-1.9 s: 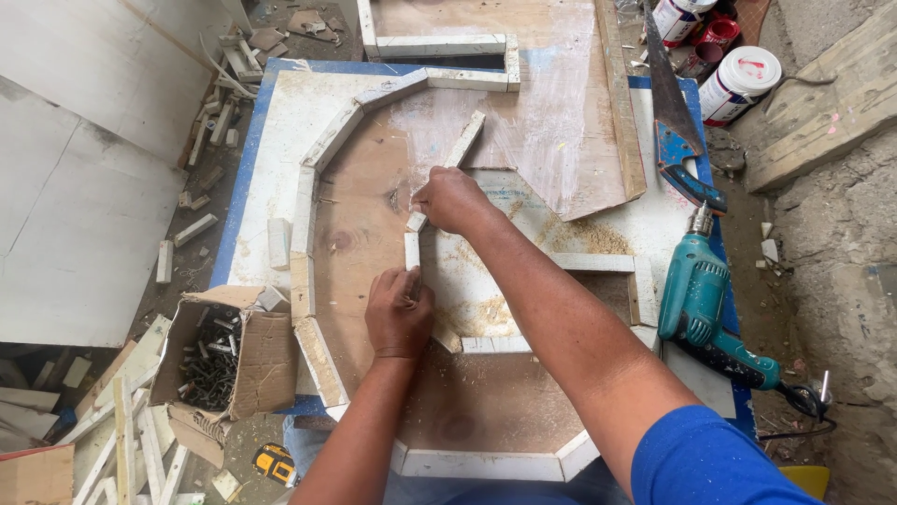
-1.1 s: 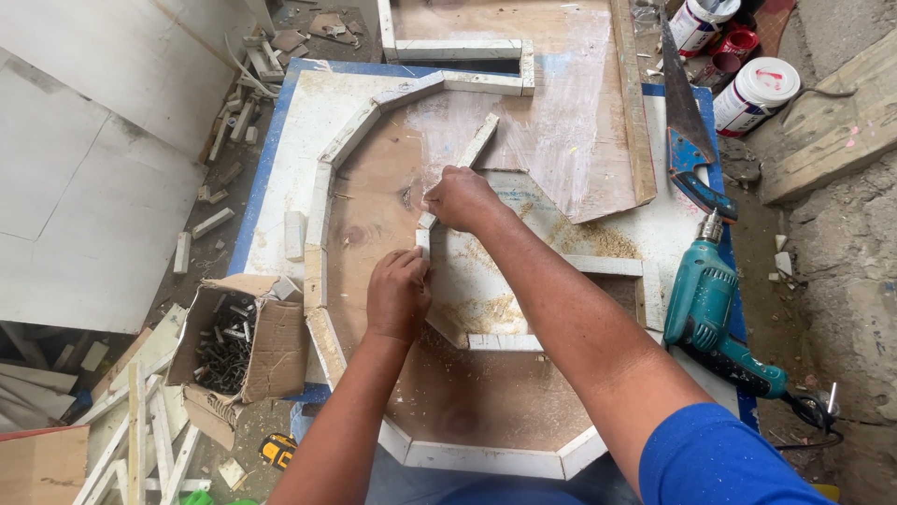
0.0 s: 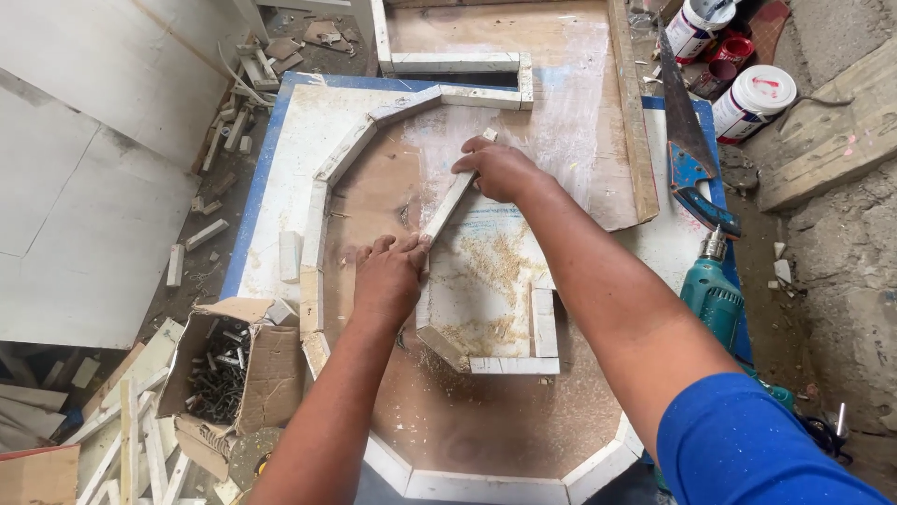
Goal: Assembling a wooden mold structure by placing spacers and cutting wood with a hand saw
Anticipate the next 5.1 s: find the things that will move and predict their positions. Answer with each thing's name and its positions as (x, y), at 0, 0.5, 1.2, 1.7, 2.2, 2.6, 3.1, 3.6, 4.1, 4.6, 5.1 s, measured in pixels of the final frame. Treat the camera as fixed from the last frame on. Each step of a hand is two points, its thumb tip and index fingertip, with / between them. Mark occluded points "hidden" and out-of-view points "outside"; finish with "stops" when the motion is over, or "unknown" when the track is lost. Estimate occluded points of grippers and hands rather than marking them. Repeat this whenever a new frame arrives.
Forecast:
right hand: (480, 184)/(457, 173) (477, 184)/(457, 176) (490, 171)/(458, 155) (497, 244)/(487, 219) (462, 242)/(444, 212) (477, 239)/(443, 217) (476, 237)/(444, 215) (473, 238)/(444, 216) stops

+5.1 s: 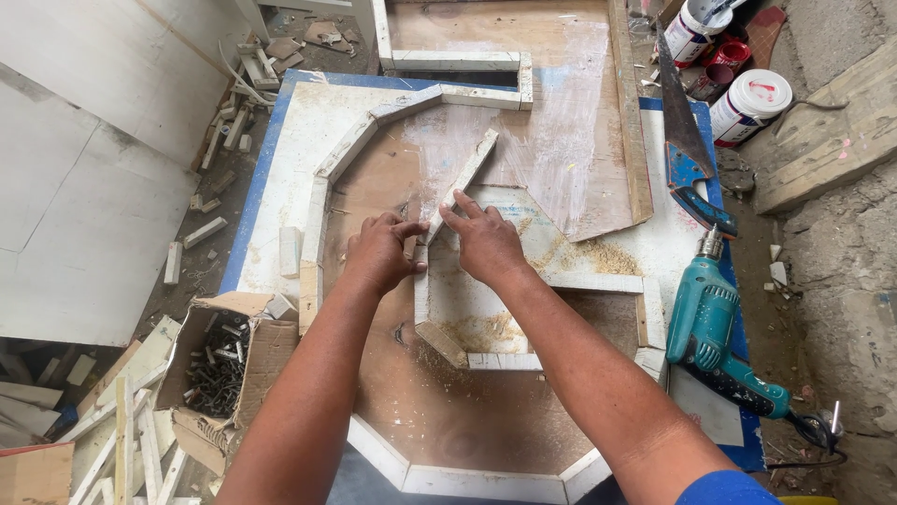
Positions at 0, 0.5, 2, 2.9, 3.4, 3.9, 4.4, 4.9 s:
right hand: (466, 239)/(443, 213) (467, 239)/(443, 213) (479, 156)/(474, 152) (468, 174)/(467, 170) (467, 170)/(460, 167) stops

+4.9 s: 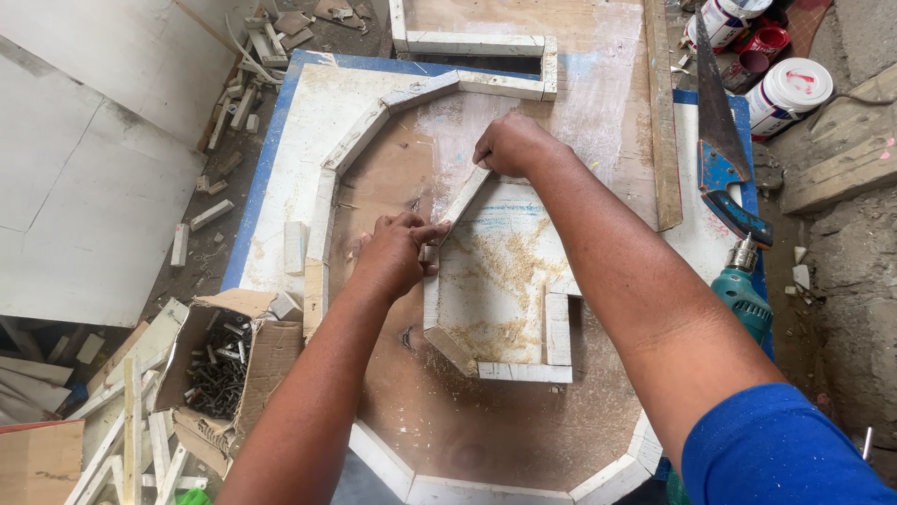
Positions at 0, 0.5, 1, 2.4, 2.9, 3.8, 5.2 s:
right hand: (481, 164)/(473, 161) (477, 163)/(471, 159) (478, 164)/(474, 159) (481, 161)/(475, 158) (488, 157)/(475, 154) (492, 176)/(476, 160) (584, 313)/(586, 288)

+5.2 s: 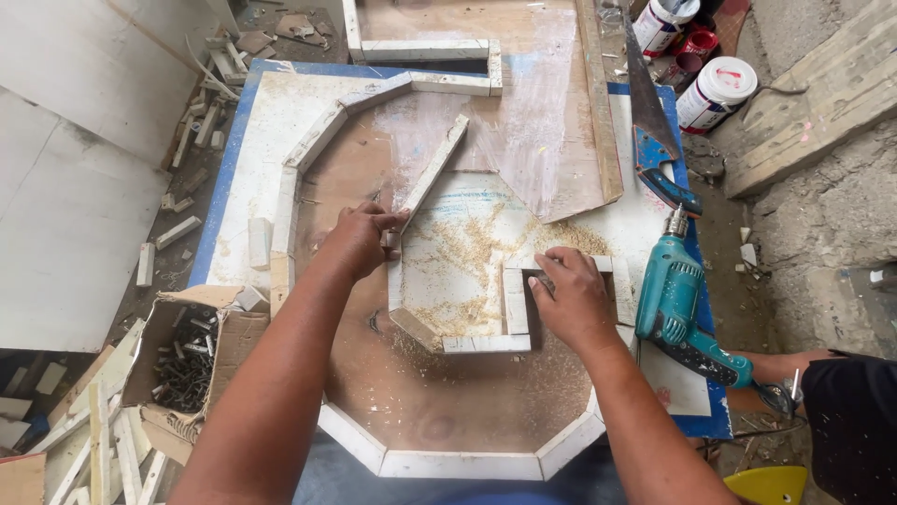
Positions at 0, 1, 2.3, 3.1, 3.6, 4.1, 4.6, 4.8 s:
right hand: (536, 283)/(537, 261) (550, 294)/(533, 265) stops

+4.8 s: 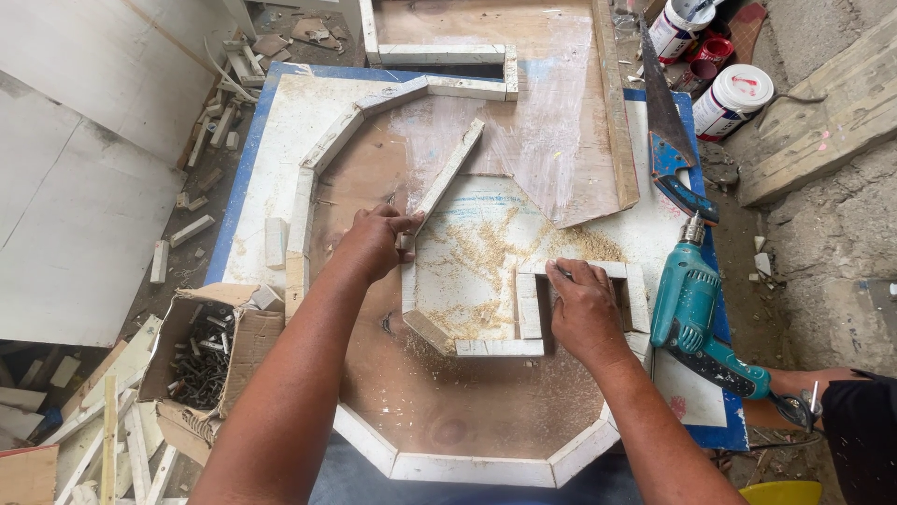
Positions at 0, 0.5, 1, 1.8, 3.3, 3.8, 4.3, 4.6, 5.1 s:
right hand: (563, 299)/(545, 269) (563, 299)/(546, 269) (565, 297)/(546, 267) (563, 298)/(545, 268) (450, 158)/(449, 158) stops

